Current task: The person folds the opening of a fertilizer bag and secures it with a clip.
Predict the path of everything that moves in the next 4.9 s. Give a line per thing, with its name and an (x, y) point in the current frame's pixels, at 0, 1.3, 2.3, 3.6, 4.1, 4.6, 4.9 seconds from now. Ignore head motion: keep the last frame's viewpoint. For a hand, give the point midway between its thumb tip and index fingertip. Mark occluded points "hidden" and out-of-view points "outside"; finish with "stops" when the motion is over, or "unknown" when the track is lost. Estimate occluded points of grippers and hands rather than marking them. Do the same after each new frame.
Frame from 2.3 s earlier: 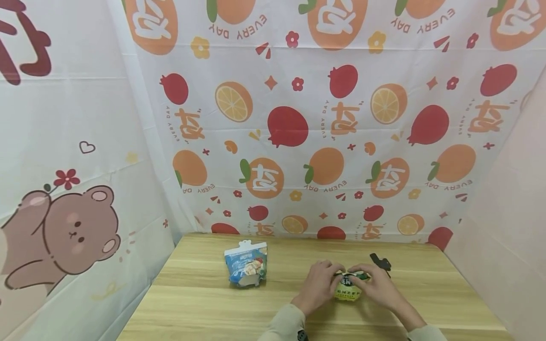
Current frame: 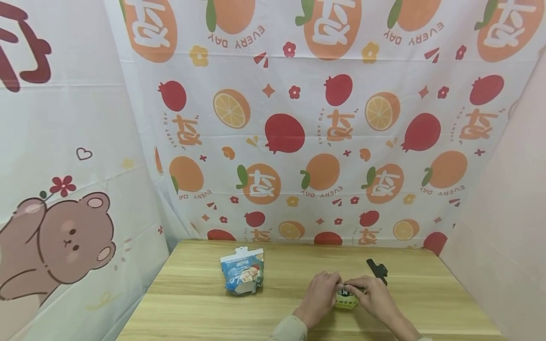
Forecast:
left hand: (329, 288) (323, 289) (319, 286) (314, 287) stops
right hand: (331, 289) (331, 288) (336, 286) (340, 289) (344, 291) stops

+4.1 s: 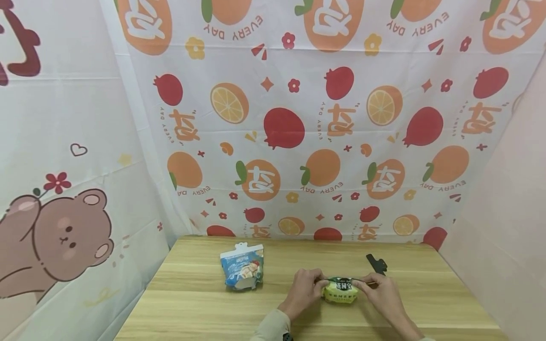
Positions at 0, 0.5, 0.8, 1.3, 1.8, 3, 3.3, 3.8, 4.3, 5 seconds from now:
right hand: (343, 287) (348, 288) (348, 286) (327, 281) (315, 285) (319, 286) (323, 284) (335, 283) (341, 286) (344, 283)

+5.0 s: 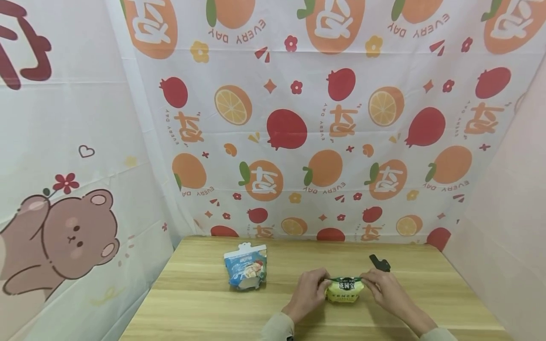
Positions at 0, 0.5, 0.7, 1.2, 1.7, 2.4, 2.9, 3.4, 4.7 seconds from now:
right hand: (347, 283) (346, 279) (346, 278) (347, 277) (353, 270) (381, 261) (380, 262) (377, 266) (375, 273)

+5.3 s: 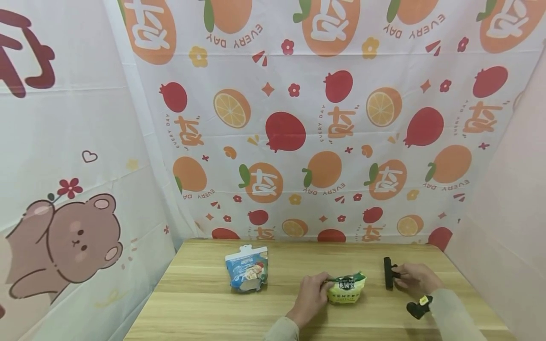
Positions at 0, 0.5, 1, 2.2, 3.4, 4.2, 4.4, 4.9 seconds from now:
black bag clip: (389, 273) (383, 264) (366, 251) (341, 264) (341, 274) (343, 279) (345, 273) (341, 275)
right hand: (382, 274) (376, 266) (360, 253) (335, 267) (336, 280) (338, 285) (338, 280) (334, 282)

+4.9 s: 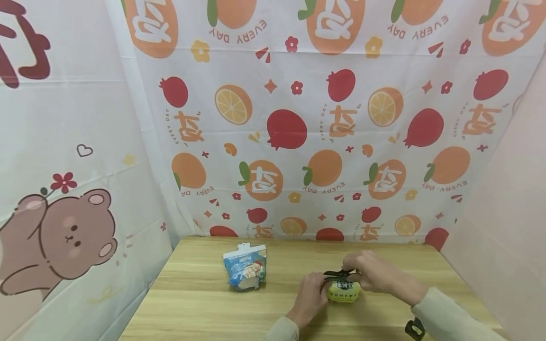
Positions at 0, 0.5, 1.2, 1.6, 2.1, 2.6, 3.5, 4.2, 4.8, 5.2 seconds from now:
right hand: (334, 281) (336, 282) (343, 281) (343, 280) (341, 279) (338, 278) (335, 279) (332, 280) (349, 271) (346, 286)

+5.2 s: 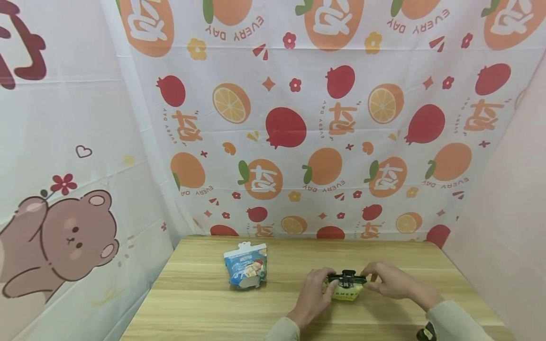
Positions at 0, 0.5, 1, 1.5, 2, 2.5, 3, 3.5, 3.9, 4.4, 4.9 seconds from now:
yellow-green fertilizer bag: (346, 290) (348, 290) (350, 290) (351, 289) (351, 290) (351, 288) (350, 288) (344, 286) (342, 283) (342, 281) (340, 279)
black bag clip: (347, 278) (350, 278) (352, 276) (353, 275) (352, 275) (352, 275) (349, 274) (345, 271) (345, 268) (344, 265) (341, 261)
left hand: (325, 278) (329, 278) (337, 272) (338, 273) (338, 278) (337, 278) (335, 273) (318, 273) (314, 280) (317, 276) (315, 275)
right hand: (347, 285) (348, 286) (349, 283) (353, 282) (352, 283) (353, 283) (353, 283) (351, 279) (350, 276) (349, 273) (346, 280)

